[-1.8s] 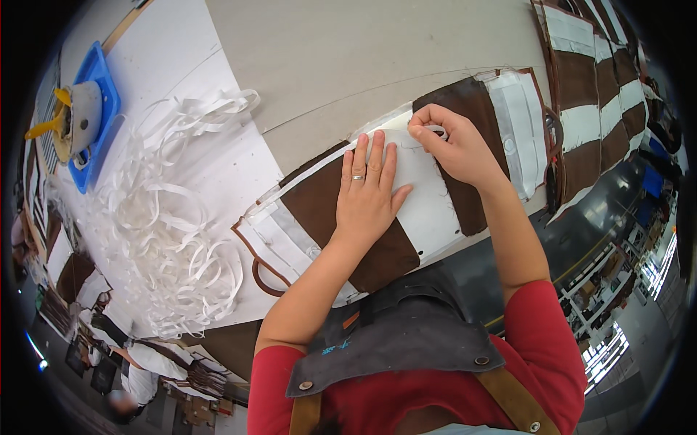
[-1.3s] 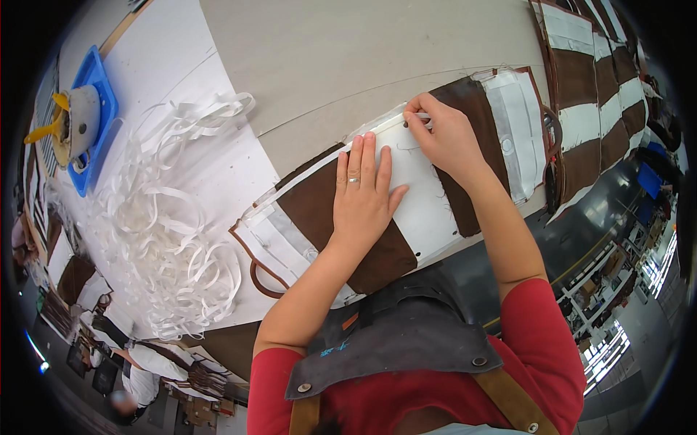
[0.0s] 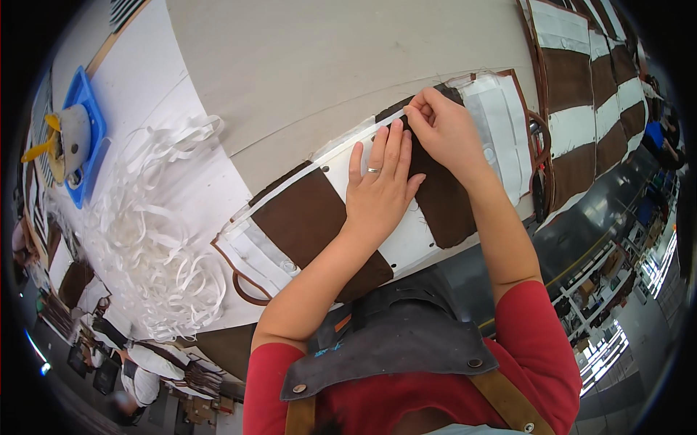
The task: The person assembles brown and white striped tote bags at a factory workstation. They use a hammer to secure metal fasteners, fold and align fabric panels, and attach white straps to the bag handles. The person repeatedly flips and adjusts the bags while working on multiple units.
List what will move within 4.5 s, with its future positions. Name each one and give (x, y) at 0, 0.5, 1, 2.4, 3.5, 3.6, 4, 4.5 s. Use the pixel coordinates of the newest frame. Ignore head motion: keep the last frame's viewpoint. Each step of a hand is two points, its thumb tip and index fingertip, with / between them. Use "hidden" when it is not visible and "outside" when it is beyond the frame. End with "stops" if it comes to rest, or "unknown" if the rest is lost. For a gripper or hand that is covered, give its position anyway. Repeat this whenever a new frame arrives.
brown and white striped tote bag: (381, 191) (381, 190) (382, 191) (383, 206) (377, 206) stops
white tape strip: (307, 172) (307, 173) (308, 170) (289, 164) stops
white tape strip: hidden hidden hidden hidden (155, 196) (152, 209) (156, 178) (502, 85)
pile of white tape strips: (155, 237) (155, 237) (155, 237) (155, 237) (146, 260) (149, 256) (151, 260) (146, 235)
left hand: (415, 174)/(404, 133) (412, 176)/(398, 136) (416, 174)/(398, 133) (264, 246)/(234, 237) (163, 207)/(152, 189) (163, 204)/(153, 186) (151, 204)/(140, 196) (130, 226)/(111, 216)
right hand: (409, 108)/(414, 111) (401, 126)/(403, 127) (407, 110)/(414, 110) (466, 130)/(463, 114) (153, 177)/(156, 180) (156, 188)/(159, 193) (167, 167)/(179, 170) (586, 66)/(588, 84)

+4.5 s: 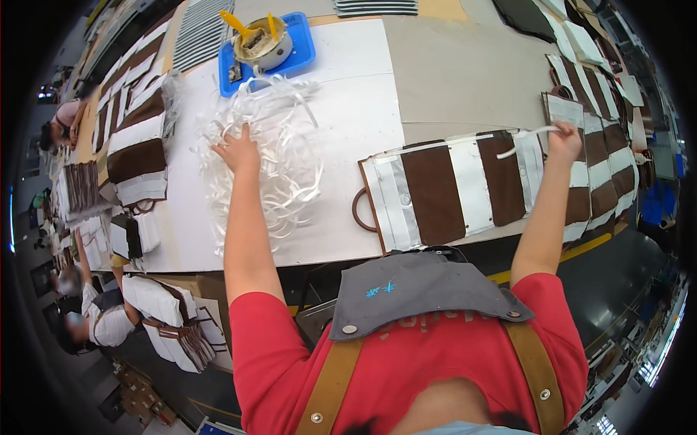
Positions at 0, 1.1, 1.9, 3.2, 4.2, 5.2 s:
white tape strip: (530, 133) (525, 219) (516, 181) (522, 175) stops
left hand: (256, 143)/(245, 125) (524, 198)/(512, 210) (486, 166)/(488, 150) (484, 169)/(490, 154) (484, 169)/(489, 155) (493, 165)/(494, 145)
right hand: (567, 120)/(568, 127) (514, 180)/(503, 177) (501, 139)/(500, 141) (501, 139)/(502, 143) (500, 139)/(502, 143) (511, 138)/(512, 141)

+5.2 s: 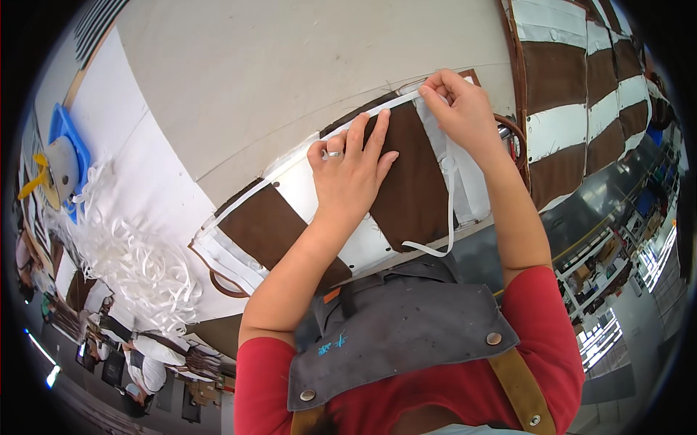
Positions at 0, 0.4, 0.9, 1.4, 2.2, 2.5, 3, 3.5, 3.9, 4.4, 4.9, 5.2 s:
white tape strip: (451, 174) (451, 169) (463, 160) (452, 161) (443, 161) (441, 168) (442, 168) (434, 171) (443, 174) (432, 169) (438, 181) (427, 203)
left hand: (387, 152)/(381, 118) (398, 148)/(391, 113) (423, 146)/(416, 107) (429, 139)/(420, 96) (440, 143)/(443, 100) (445, 147)/(442, 102) (443, 143)/(440, 102) (430, 143)/(434, 106) (434, 140)/(436, 105) (438, 132)/(438, 96) (421, 119)/(426, 99) (431, 111)/(424, 88)
right hand: (423, 89)/(427, 90) (422, 92)/(427, 92) (461, 93)/(461, 93) (457, 83)/(460, 85) (459, 79)/(465, 81) (459, 86)/(463, 88) (459, 85)/(462, 88) (448, 83)/(451, 79) (457, 84)/(456, 85) (451, 77)/(453, 75) (448, 125)/(453, 115) (431, 151)/(435, 126)

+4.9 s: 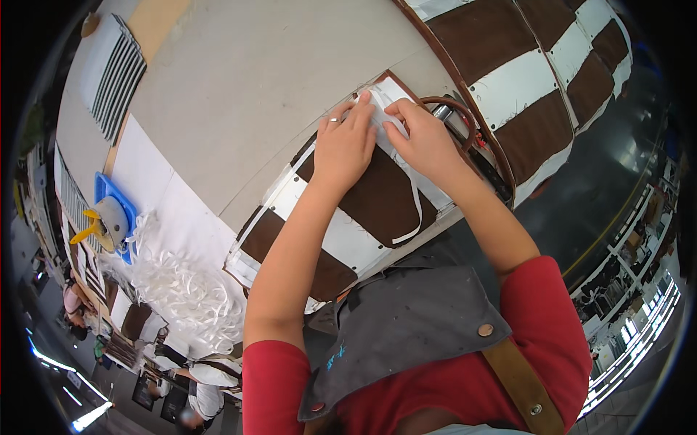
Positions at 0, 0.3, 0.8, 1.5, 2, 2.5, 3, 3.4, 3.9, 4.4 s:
white tape strip: (412, 176) (405, 198) (387, 175) (381, 187) (382, 190) (382, 189) (304, 161) (252, 90) stops
small red-handled thread snips: (479, 142) (479, 142) (475, 120) (384, 102) (380, 96) (381, 98) (460, 87) (439, 70) stops
left hand: (371, 127)/(368, 109) (372, 118)/(364, 101) (358, 105)/(359, 107) (357, 99)/(356, 101) (356, 100)/(358, 103) (357, 100)/(359, 104) (216, 65)/(216, 62) (356, 89)/(341, 77) (366, 92)/(357, 90) (359, 92)/(356, 88)
right hand: (388, 124)/(393, 114) (376, 152)/(373, 130) (470, 115)/(472, 107) (380, 111)/(390, 97) (373, 104)/(385, 89) (374, 103)/(383, 90) (446, 93)/(456, 79) (381, 82)/(374, 75) (381, 75)/(380, 72) (390, 90)/(376, 80)

